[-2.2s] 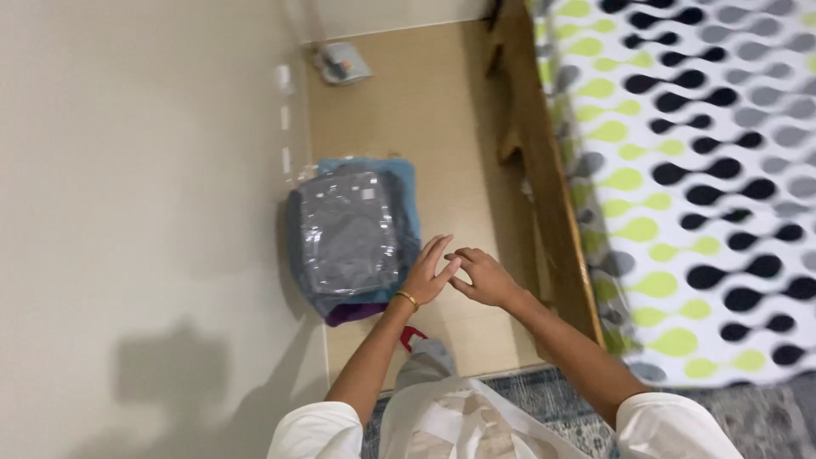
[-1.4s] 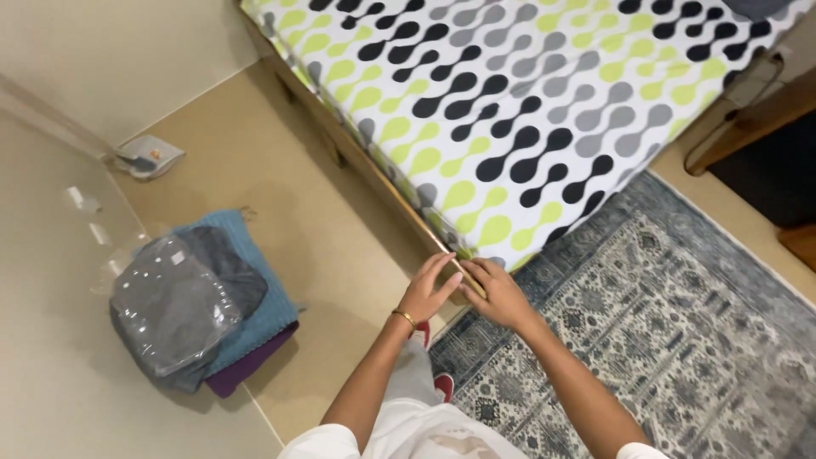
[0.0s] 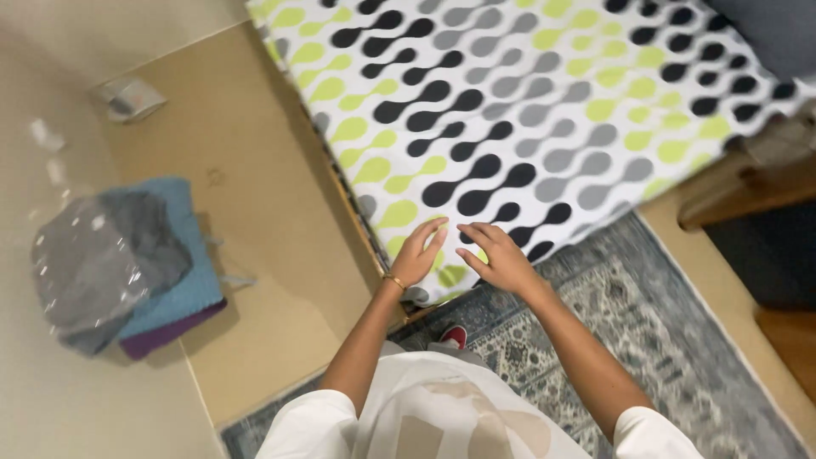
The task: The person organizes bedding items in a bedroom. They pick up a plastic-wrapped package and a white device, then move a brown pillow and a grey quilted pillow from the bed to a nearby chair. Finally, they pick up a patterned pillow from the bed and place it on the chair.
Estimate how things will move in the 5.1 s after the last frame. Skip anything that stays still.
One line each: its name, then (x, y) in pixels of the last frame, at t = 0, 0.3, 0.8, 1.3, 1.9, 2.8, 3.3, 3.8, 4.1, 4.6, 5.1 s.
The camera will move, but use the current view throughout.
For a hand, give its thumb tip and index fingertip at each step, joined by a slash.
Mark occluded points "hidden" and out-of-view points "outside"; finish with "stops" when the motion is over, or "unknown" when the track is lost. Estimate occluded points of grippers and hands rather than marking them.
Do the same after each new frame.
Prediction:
left hand: (444, 233)/(448, 220) (394, 241)/(396, 224) (318, 281)/(319, 262) (299, 288)/(303, 270) (216, 329)/(219, 311) (106, 276)/(110, 267) (77, 258)/(84, 250) (76, 253)/(81, 245) (96, 244)/(97, 238) (176, 257)/(144, 269) (192, 275)/(164, 276)
right hand: (460, 254)/(458, 228) (415, 258)/(403, 232) (353, 292)/(335, 266) (325, 295)/(311, 269) (236, 331)/(217, 311) (132, 282)/(118, 267) (110, 268)/(99, 252) (100, 265)/(93, 247) (117, 255)/(106, 239) (173, 252)/(168, 239) (192, 267)/(203, 250)

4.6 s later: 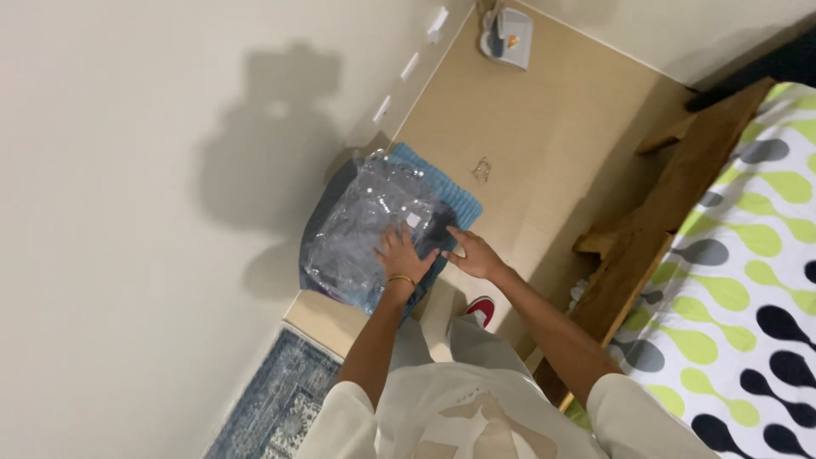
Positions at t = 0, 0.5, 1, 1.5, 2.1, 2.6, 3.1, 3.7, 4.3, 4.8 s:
white broom and dustpan set: (507, 37) (507, 37) (507, 37) (507, 37) (507, 37) (507, 37) (507, 37) outside outside outside
clear plastic bag: (370, 229) (370, 229) (397, 230) (386, 223) (360, 241) stops
left hand: (438, 253)/(404, 224) (423, 262)/(406, 238) (437, 269)/(425, 236) (427, 261)/(414, 243) (487, 234)/(482, 222) (526, 112)/(516, 134) outside outside outside outside
right hand: (445, 255)/(448, 227) (430, 256)/(444, 237) (424, 234)/(425, 224) (445, 236)/(456, 228) (517, 230)/(516, 222) (557, 113)/(553, 109) outside outside outside outside

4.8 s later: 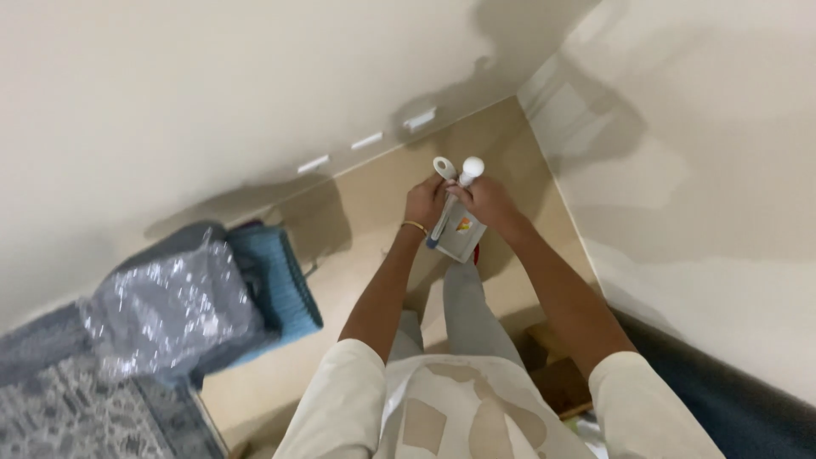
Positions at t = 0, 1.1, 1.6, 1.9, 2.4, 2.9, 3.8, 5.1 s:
white broom and dustpan set: (456, 219) (295, 367) (221, 401) (143, 400) (60, 373) (12, 349) outside outside
left hand: (448, 185)/(450, 177) (261, 349)/(265, 343) (178, 405)/(185, 393) (89, 411)/(98, 400) (18, 372)/(21, 362) outside outside outside
right hand: (448, 188)/(473, 203) (262, 361)/(285, 345) (180, 411)/(205, 389) (86, 422)/(114, 400) outside outside outside outside

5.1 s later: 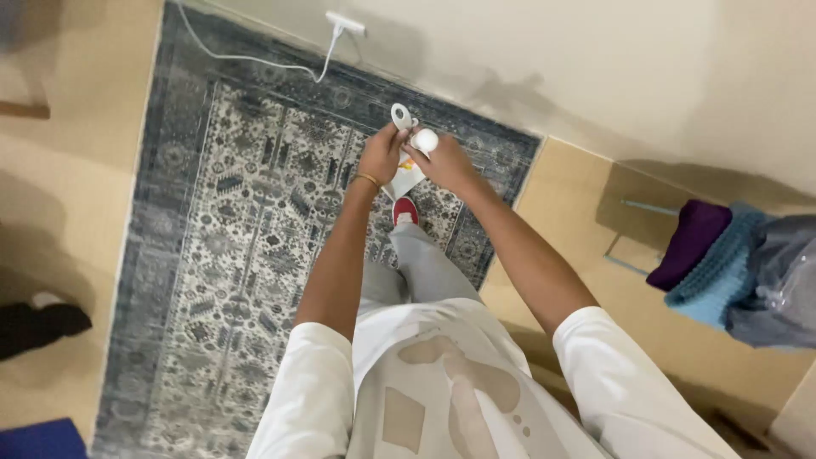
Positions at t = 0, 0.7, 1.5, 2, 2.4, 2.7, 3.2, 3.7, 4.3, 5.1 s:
white broom and dustpan set: (405, 163) (408, 153) (379, 118) (379, 117) (381, 112) (385, 112) (406, 112) (406, 112) (406, 112) hidden
left hand: (406, 133)/(409, 132) (408, 108)/(415, 106) (377, 64)/(383, 69) (382, 66)/(389, 64) (382, 56)/(385, 55) (366, 67)/(376, 63) (405, 150)/(413, 150) (471, 302)/(483, 302) (505, 425)/(511, 421) outside
right hand: (406, 148)/(413, 133) (395, 121)/(413, 100) (362, 73)/(376, 60) (362, 63)/(371, 51) (370, 70)/(385, 56) (370, 73)/(386, 70) (402, 148)/(410, 148) (464, 317)/(472, 313) (493, 450)/(500, 447) outside

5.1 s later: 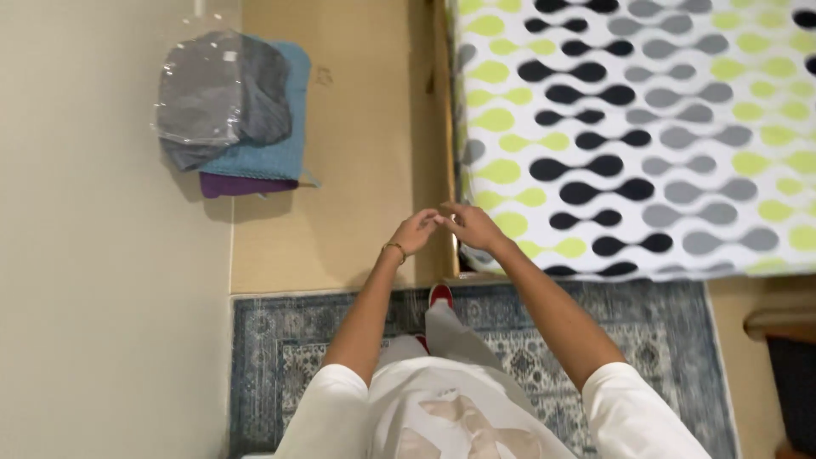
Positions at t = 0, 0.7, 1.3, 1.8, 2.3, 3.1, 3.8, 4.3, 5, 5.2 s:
clear plastic bag: (200, 92) (200, 92) (243, 41) (248, 42) (253, 45) (247, 40) (254, 49) (262, 63) (261, 58) (256, 54)
folded grey fabric: (222, 99) (222, 99) (222, 99) (313, 142) (317, 144) (316, 140) (318, 145) (319, 152) stops
left hand: (437, 220)/(438, 214) (318, 134)/(321, 138) (262, 103)/(262, 104) (274, 101)/(249, 109) (272, 107)/(270, 126) (274, 107)/(277, 108) (272, 108)/(276, 109) (281, 114)/(274, 124) (268, 94)/(258, 116) (258, 89)/(263, 116)
right hand: (440, 220)/(441, 207) (328, 130)/(329, 124) (299, 102)/(314, 86) (285, 96)/(327, 85) (296, 99)/(322, 107) (293, 89)/(319, 103) (302, 98)/(316, 104) (311, 100)/(333, 100) (307, 110)/(340, 109) (299, 107)/(337, 112)

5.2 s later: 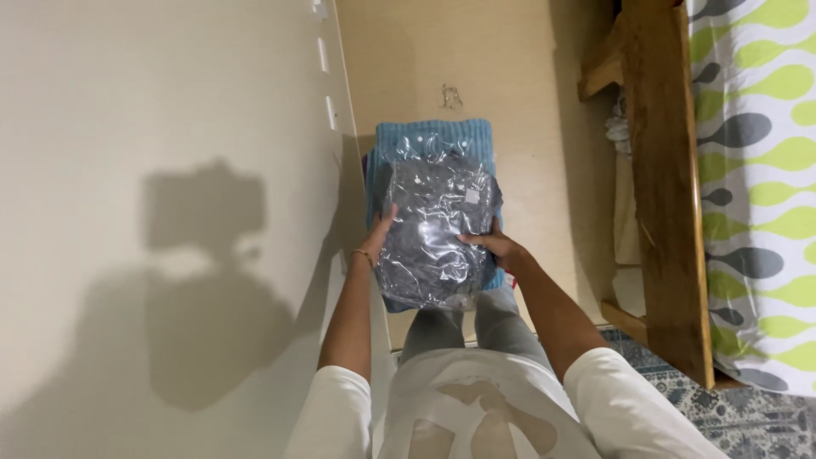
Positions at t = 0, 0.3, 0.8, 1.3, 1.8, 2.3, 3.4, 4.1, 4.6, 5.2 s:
clear plastic bag: (436, 227) (437, 233) (429, 228) (420, 229) (480, 177) (451, 226) (590, 328) outside outside outside
folded grey fabric: (436, 232) (437, 238) (430, 234) (418, 239) (420, 240) (444, 233) (585, 332) outside outside outside
left hand: (393, 203)/(384, 214) (413, 231)/(387, 221) (408, 234)/(397, 220) (398, 231)/(369, 222) (407, 220)/(363, 218) (414, 233)/(406, 233) (556, 314)/(557, 293) (724, 435)/(713, 410) outside outside
right hand: (454, 238)/(488, 218) (459, 244)/(468, 239) (455, 237)/(458, 232) (443, 232)/(470, 217) (508, 195)/(515, 198) (474, 239)/(492, 221) (602, 371)/(610, 356) outside outside outside

